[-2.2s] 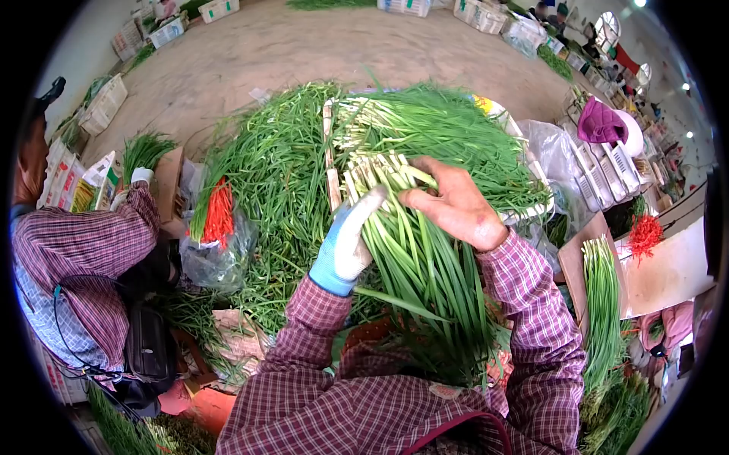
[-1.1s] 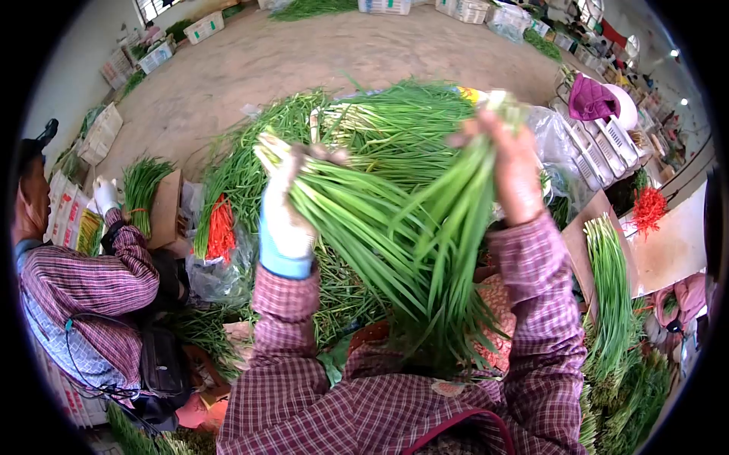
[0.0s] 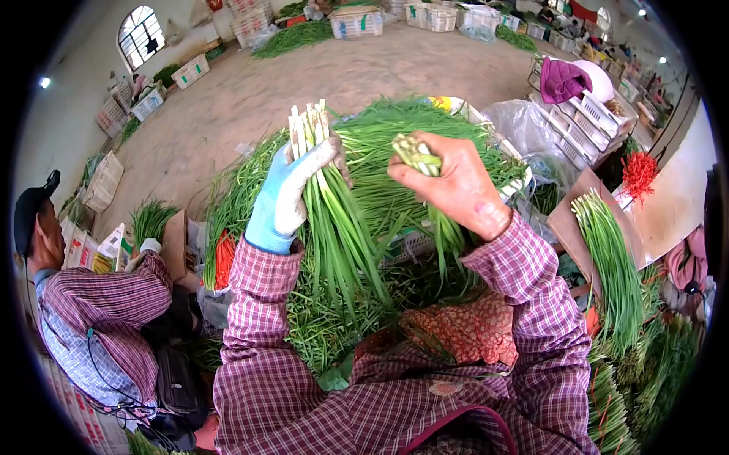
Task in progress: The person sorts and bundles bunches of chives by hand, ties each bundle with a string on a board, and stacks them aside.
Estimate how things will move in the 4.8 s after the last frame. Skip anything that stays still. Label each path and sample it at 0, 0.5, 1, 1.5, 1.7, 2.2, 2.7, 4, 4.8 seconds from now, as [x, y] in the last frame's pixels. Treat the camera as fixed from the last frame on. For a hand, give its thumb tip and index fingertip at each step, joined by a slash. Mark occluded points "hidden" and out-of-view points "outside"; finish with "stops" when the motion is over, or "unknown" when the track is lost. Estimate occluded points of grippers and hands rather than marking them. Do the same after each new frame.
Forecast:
bunch of green chives: [333, 205] [367, 213] [357, 229] [350, 231] [349, 236] [323, 237] [342, 225] [375, 243] [304, 78]
small handful of green chives: [435, 193] [416, 204] [451, 227] [406, 201] [386, 199] [395, 221] [369, 192] hidden hidden
left hand: [328, 143]/[335, 141] [354, 167]/[366, 138] [384, 214]/[385, 169] [370, 196]/[362, 160] [370, 203]/[361, 165] [344, 207]/[331, 173] [330, 185]/[330, 157] [335, 154]/[356, 138] [277, 0]/outside
right hand: [396, 173]/[401, 151] [378, 184]/[387, 165] [407, 196]/[404, 196] [365, 195]/[377, 174] [353, 188]/[369, 170] [352, 204]/[355, 193] [325, 137]/[333, 118] [379, 211]/[370, 111] [481, 211]/[481, 194]

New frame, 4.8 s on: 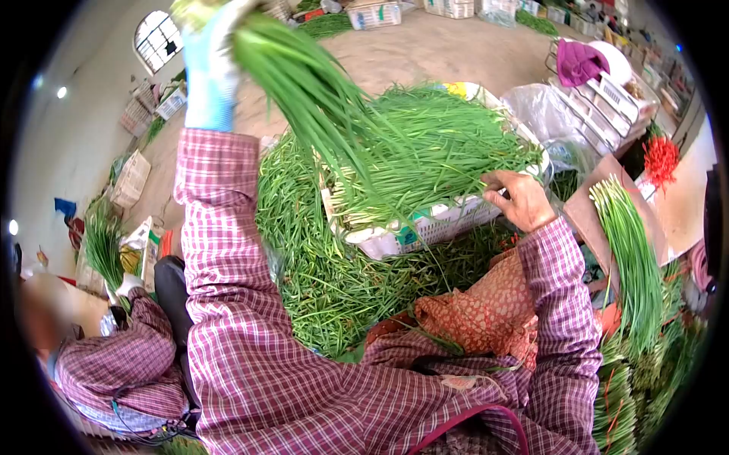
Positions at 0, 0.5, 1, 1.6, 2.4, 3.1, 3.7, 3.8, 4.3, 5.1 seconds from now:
bunch of green chives: [290, 74] [419, 233] [429, 242] [521, 166] [681, 228] [629, 249] [625, 245] [625, 242] stops
left hand: [255, 10]/outside [483, 303]/[505, 286] [493, 308]/[514, 295] [543, 185]/[543, 171] [674, 178]/[678, 180] [642, 188]/[642, 179] [572, 165]/[564, 159] [567, 151]/[559, 144] [595, 189]/[593, 186] [597, 209]/[596, 203]
right hand: [488, 195]/[488, 178] [516, 221]/[514, 209] [485, 222]/[483, 215] [582, 200]/[569, 134] [678, 250]/[694, 212] [625, 236]/[638, 211] [621, 229]/[637, 212] [621, 228]/[637, 211] [621, 227]/[638, 210] [616, 234]/[639, 209]

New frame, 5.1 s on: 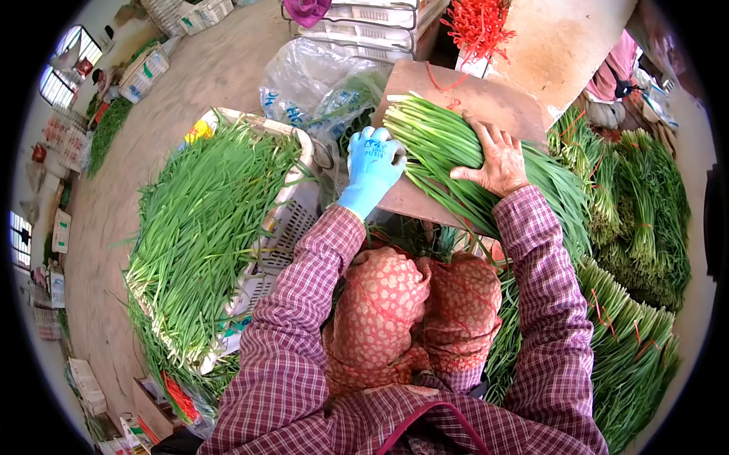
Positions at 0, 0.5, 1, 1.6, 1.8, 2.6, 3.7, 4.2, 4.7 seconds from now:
bunch of green chives: [473, 162] [471, 162] [471, 164] [472, 164] [473, 162] [502, 203] [476, 159] stops
single chive stalk: [439, 196] [442, 196] [389, 182] [278, 185] [261, 190] [488, 79] hidden hidden hidden
left hand: [404, 159]/[399, 153] [407, 161]/[402, 153] [304, 121]/[309, 122] [175, 107]/[181, 124] [133, 48]/[135, 70] [128, 115]/[139, 122] [387, 185]/[383, 173] [441, 169]/[451, 113] [387, 139]/[385, 133]
right hand: [450, 175]/[470, 116] [454, 181]/[469, 118] [453, 179]/[469, 117] [454, 172]/[470, 111] [455, 169]/[471, 111] [571, 158]/[559, 131] [493, 130]/[492, 120] [458, 162]/[479, 103] [455, 159]/[464, 119]

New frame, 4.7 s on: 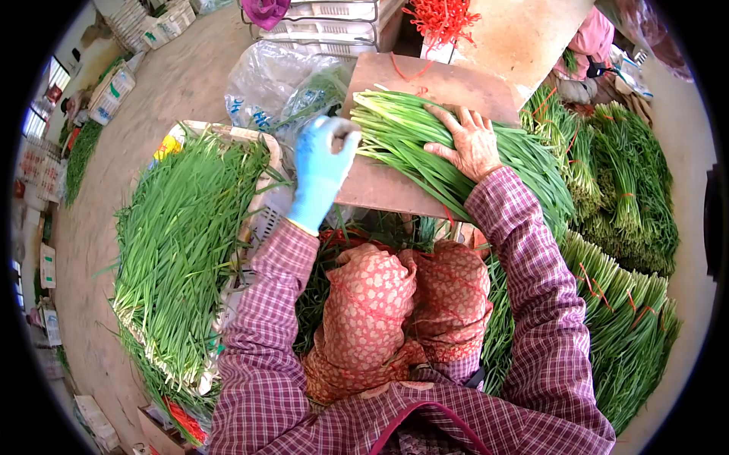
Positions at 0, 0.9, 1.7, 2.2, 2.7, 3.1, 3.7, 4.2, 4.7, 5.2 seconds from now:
bunch of green chives: [450, 150] [449, 149] [450, 149] [456, 149] [462, 148] [471, 153] [473, 151] stops
red tying string: [449, 214] [449, 214] [449, 214] [449, 214] [449, 214] [444, 201] [425, 159] [432, 144] [434, 146] [433, 138]
left hand: [354, 134]/[352, 128] [365, 145]/[359, 144] [244, 135]/[236, 143] [339, 136]/[328, 78] [414, 159]/[448, 95] [418, 156]/[444, 99] [417, 152]/[440, 98] [433, 165]/[437, 102] [431, 151]/[437, 104] [438, 173]/[427, 111]

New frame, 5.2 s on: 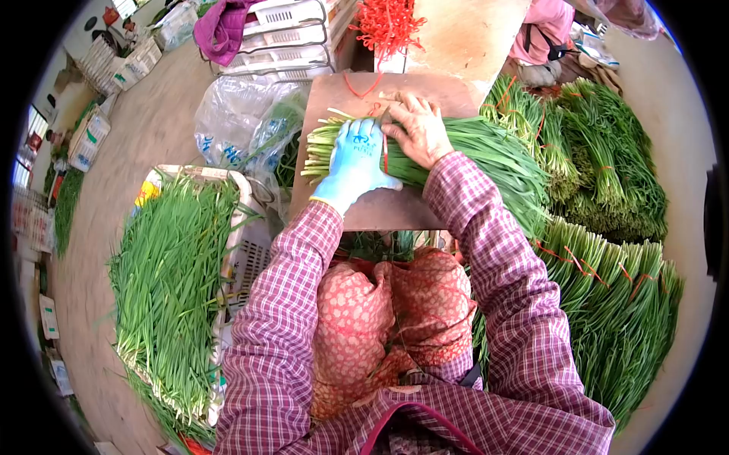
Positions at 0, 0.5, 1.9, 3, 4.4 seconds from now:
left hand: [395, 186]/[376, 127] [336, 178]/[321, 175] [302, 180]/[296, 180] [326, 171]/[321, 168] [348, 78]/[335, 80]

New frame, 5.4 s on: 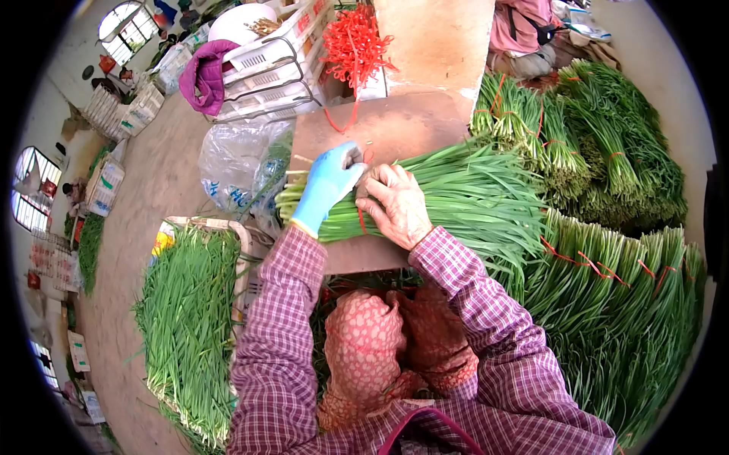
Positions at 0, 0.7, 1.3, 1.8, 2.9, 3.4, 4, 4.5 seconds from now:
bunch of green chives: [410, 199] [413, 249] [405, 259] [397, 259] [391, 255] [387, 225] [393, 207] [398, 211]
red tying string: [361, 210] [368, 256] [370, 272] [365, 266] [362, 265] [329, 224] [361, 226] [360, 223]
left hand: [366, 169]/[359, 165] [357, 245]/[357, 239] [361, 269]/[357, 252] [375, 288]/[361, 260] [361, 283]/[329, 213] [336, 257]/[333, 217] [349, 185]/[344, 192] [352, 200]/[347, 199]
right hand: [364, 204]/[365, 193] [367, 254]/[375, 250] [367, 262]/[377, 258] [368, 274]/[377, 258] [357, 244]/[362, 240] [319, 218]/[329, 213] [344, 170]/[345, 172] [349, 178]/[359, 169]

